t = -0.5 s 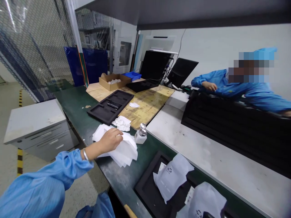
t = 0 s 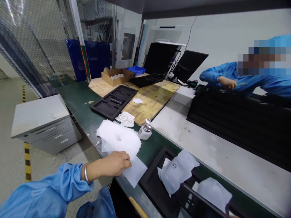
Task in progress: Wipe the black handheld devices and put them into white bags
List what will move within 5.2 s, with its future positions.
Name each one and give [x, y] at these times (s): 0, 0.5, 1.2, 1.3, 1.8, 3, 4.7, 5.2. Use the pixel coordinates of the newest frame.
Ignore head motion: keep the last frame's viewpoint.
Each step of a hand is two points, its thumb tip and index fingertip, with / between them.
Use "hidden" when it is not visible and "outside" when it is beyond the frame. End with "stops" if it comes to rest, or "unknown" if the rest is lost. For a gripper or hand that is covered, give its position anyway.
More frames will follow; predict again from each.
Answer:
black handheld device: hidden [181, 198] [158, 181] [154, 186] [160, 182] outside hidden hidden
white bag with recycling mark: [130, 168] [124, 163] [120, 161] [121, 160] [130, 156] outside outside outside
left hand: [128, 167]/[129, 168] [136, 165]/[134, 167] [137, 164]/[139, 166] [137, 166]/[140, 168] [146, 171]/[149, 175] outside [135, 153]/[135, 154] [138, 156]/[139, 159]

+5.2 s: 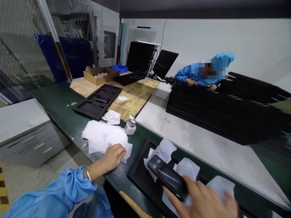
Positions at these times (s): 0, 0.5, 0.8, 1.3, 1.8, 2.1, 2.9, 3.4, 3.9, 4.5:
black handheld device: hidden [139, 164] [145, 163] [146, 162] [154, 171] [152, 170] [143, 168] [146, 172] [155, 173] [149, 157]
white bag with recycling mark: [114, 149] [111, 146] [112, 145] [99, 154] stops
white bag with recycling mark: hidden hidden hidden [114, 143] [111, 148] [109, 147] [116, 149] [115, 154] [127, 153] [152, 155]
left hand: [125, 151]/[126, 155] [126, 159]/[130, 161] [119, 141]/[122, 135] [117, 135]/[118, 137] [114, 159]/[117, 158] [125, 155]/[126, 156] [134, 159]/[136, 162] [137, 156]/[140, 160] [151, 166]/[153, 172] [156, 162]/[150, 135]

